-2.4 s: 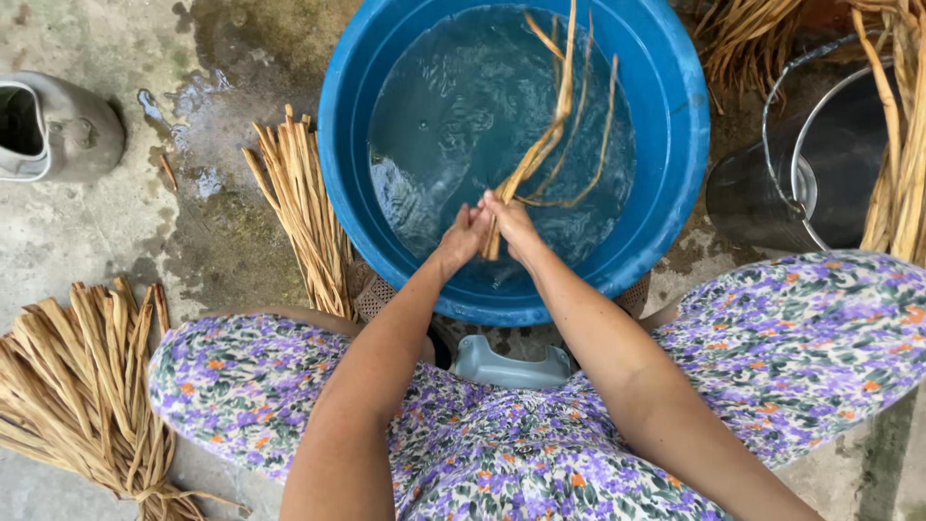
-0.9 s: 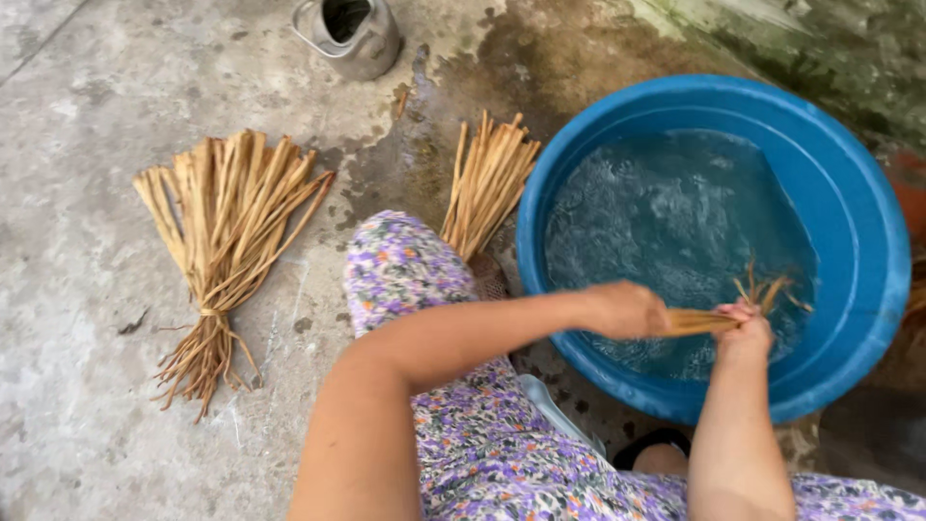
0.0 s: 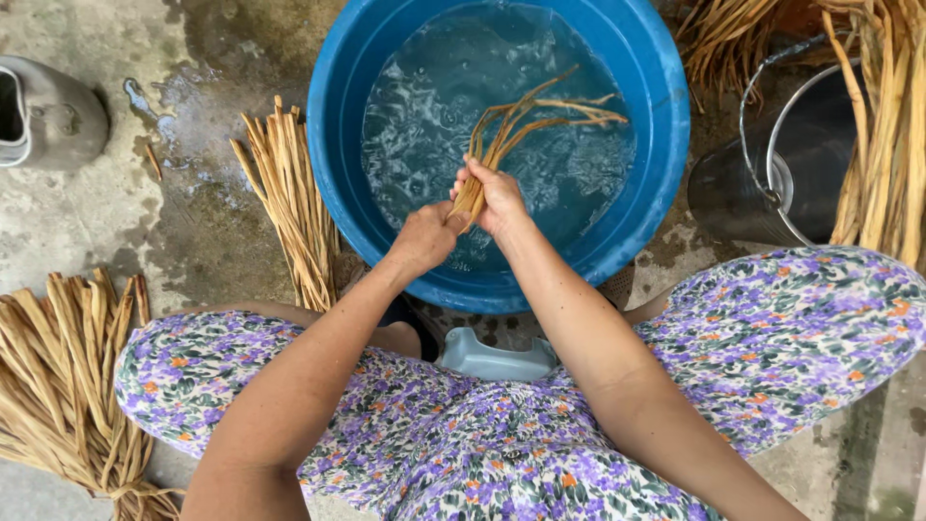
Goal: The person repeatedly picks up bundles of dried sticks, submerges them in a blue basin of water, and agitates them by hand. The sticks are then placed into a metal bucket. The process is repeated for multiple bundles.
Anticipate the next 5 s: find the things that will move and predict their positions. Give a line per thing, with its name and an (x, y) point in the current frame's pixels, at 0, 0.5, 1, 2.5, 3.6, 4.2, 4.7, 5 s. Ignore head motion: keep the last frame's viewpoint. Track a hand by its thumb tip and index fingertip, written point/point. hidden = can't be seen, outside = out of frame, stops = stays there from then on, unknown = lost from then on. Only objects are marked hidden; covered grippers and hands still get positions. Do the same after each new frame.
small bundle of dried stalks: (499, 148) (506, 158) (499, 150) (538, 209) (460, 111) (523, 211) (467, 147) (544, 197)
left hand: (464, 217)/(457, 227) (469, 215)/(475, 232) (462, 223)/(465, 224) (477, 249)/(475, 268) (434, 210)/(441, 215) (440, 257)/(442, 267) (465, 234)/(459, 251) (464, 247)/(466, 257)
right hand: (470, 147)/(461, 147) (500, 132)/(488, 121) (496, 131)/(482, 115) (566, 145)/(559, 130) (571, 121)/(529, 140) (619, 133)/(585, 149) (454, 165)/(446, 165) (598, 136)/(566, 143)

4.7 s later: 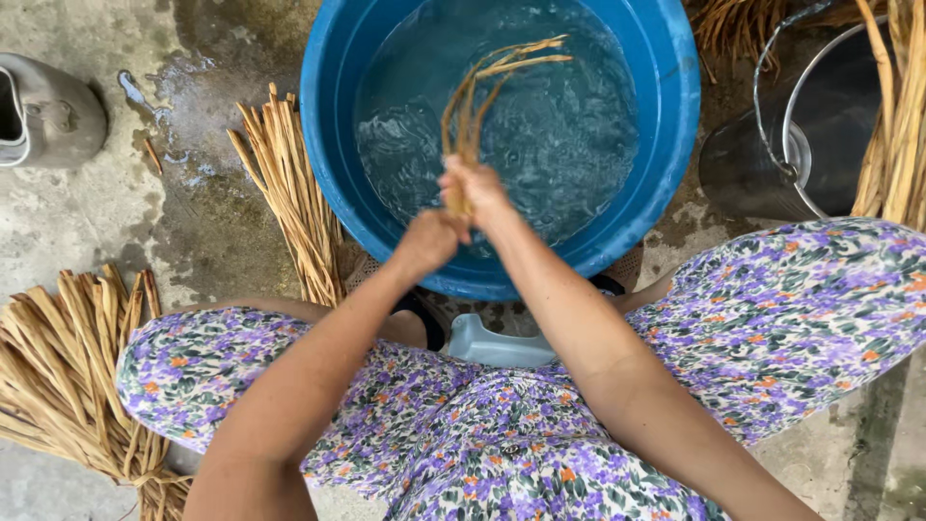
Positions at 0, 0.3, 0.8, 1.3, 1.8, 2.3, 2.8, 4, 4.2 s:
small bundle of dried stalks: (466, 127) (547, 177) (530, 166) (474, 116) (518, 129) (503, 148) (559, 163) (484, 98) (451, 115)
left hand: (467, 218)/(462, 235) (466, 231)/(468, 241) (503, 243)/(499, 259) (437, 204)/(424, 196) (524, 222)/(518, 224) (445, 205)/(455, 209) (515, 225)/(510, 231) (475, 109)/(490, 124) (436, 110)/(449, 113)
right hand: (453, 147)/(446, 147) (603, 111)/(570, 119) (515, 131)/(503, 130) (547, 168)/(565, 169) (485, 177)/(486, 180) (579, 123)/(553, 131) (563, 122)/(544, 130) (468, 183)/(466, 179) (496, 195)/(494, 197)

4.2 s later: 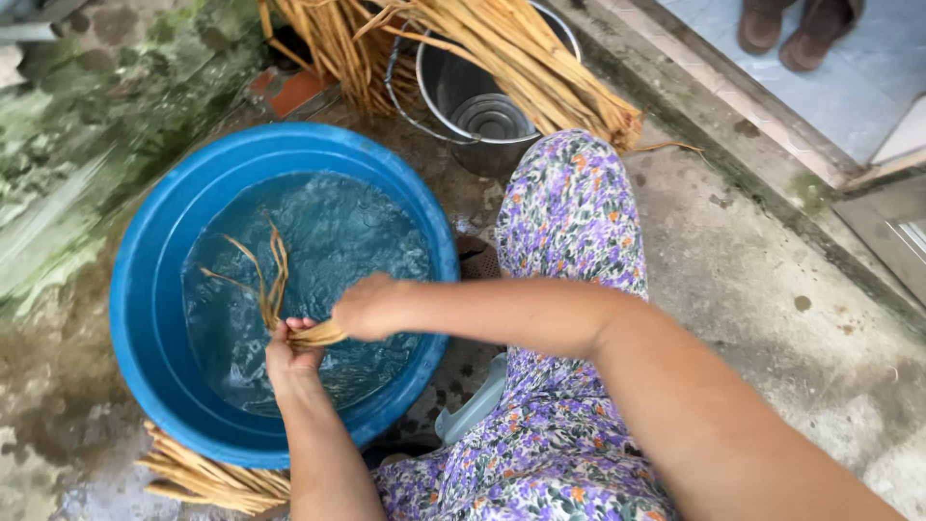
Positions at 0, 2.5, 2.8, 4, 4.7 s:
small bundle of dried stalks: hidden hidden (258, 490) outside (275, 296)
left hand: (274, 314)/(283, 308) (243, 503)/outside (264, 487)/(259, 502) (178, 408)/(157, 386) (319, 333)/(306, 344)

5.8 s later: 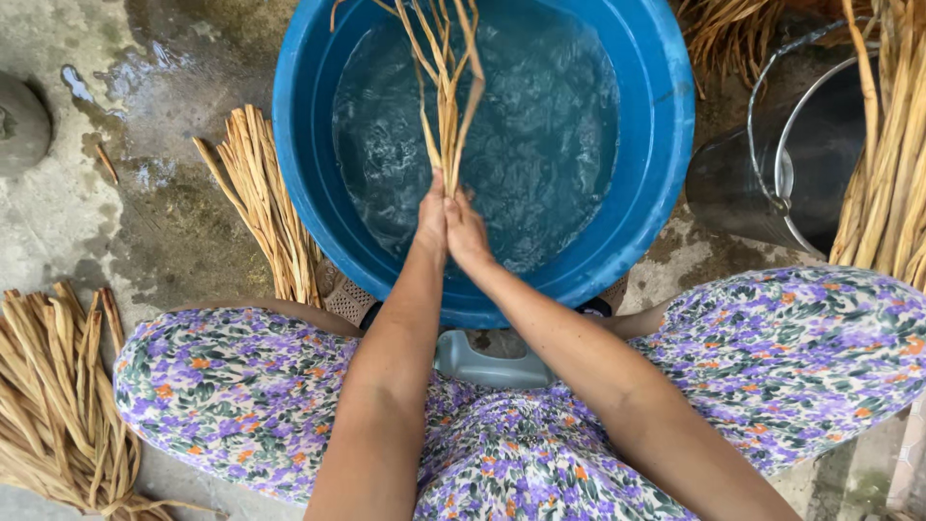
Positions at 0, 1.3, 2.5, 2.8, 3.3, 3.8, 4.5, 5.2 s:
small bundle of dried stalks: (447, 116) (489, 117) (521, 200) (446, 128) (495, 197) (456, 138) (445, 138) (485, 154)
left hand: (449, 156)/(477, 168) (501, 209)/(498, 226) (477, 256)/(465, 271) (430, 192)/(430, 212) (420, 239)/(416, 265) (469, 221)/(461, 256) (444, 217)/(444, 240) (462, 219)/(462, 230)
right hand: (456, 181)/(452, 174) (477, 166)/(474, 170) (586, 125)/(572, 125) (500, 124)/(466, 143) (612, 116)/(579, 128) (431, 150)/(423, 150) (428, 143)/(413, 149) (473, 140)/(452, 148)

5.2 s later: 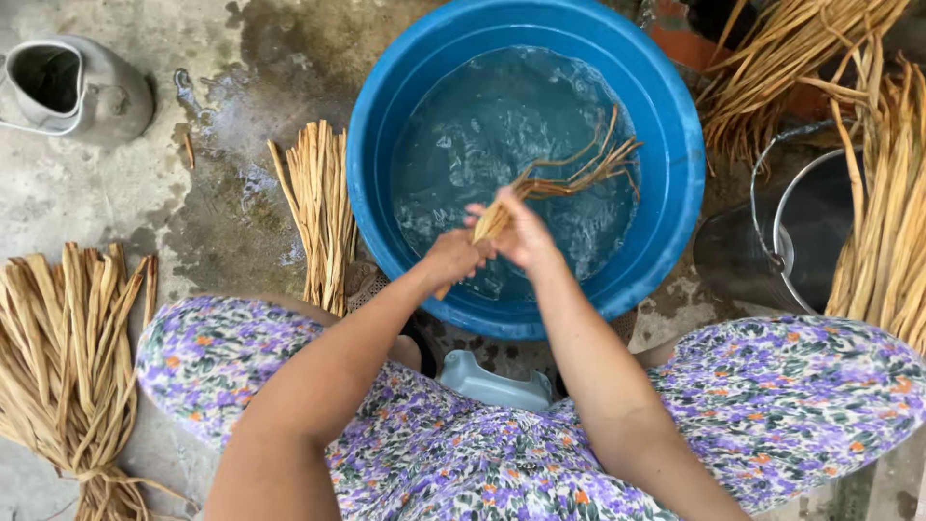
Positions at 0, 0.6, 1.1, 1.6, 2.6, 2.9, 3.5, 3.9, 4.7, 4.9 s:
small bundle of dried stalks: (521, 192) (543, 202) (452, 149) (481, 170) (543, 254) (499, 150) (538, 204) (527, 180) (570, 190) (562, 223)
left hand: (491, 247)/(488, 259) (504, 259)/(504, 260) (477, 192)/(482, 182) (502, 259)/(496, 281) (474, 293)/(469, 308) (445, 229)/(448, 240) (459, 259)/(453, 241) (445, 226)/(436, 213) (543, 271)/(530, 292) (517, 299)/(504, 314)
right hand: (513, 178)/(492, 184) (603, 182)/(567, 183) (504, 179)/(476, 181) (471, 190)/(463, 194) (612, 187)/(601, 191) (551, 166)/(516, 179) (616, 194)/(594, 203) (460, 234)/(472, 210) (519, 193)/(507, 202) (584, 168)/(559, 173)

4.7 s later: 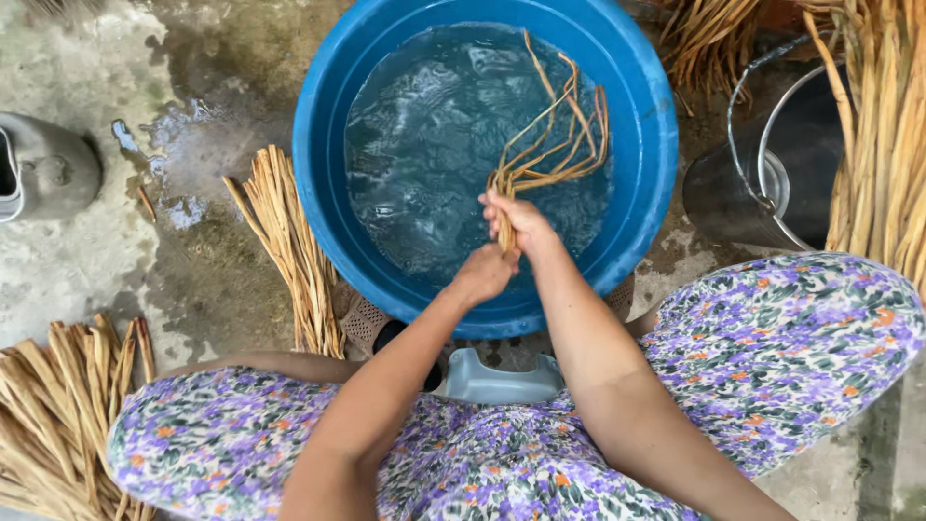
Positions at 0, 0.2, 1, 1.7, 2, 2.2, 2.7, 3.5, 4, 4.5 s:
small bundle of dried stalks: (538, 162) (535, 200) (548, 222) (537, 203) (464, 135) (468, 139) (472, 139) (452, 141) (525, 200) hidden
left hand: (526, 251)/(518, 273) (501, 290)/(493, 306) (485, 306)/(482, 323) (482, 289)/(486, 298) (409, 221)/(403, 214) (427, 240)/(414, 228) (492, 243)/(484, 238) (452, 165)/(461, 183) (402, 158)/(414, 161) outside
right hand: (487, 176)/(477, 187) (549, 135)/(525, 146) (581, 142)/(566, 149) (555, 146)/(534, 158) (536, 176)/(542, 178) (455, 224)/(476, 201) (459, 213)/(452, 230) (452, 254)/(459, 255) (653, 222)/(670, 228) outside

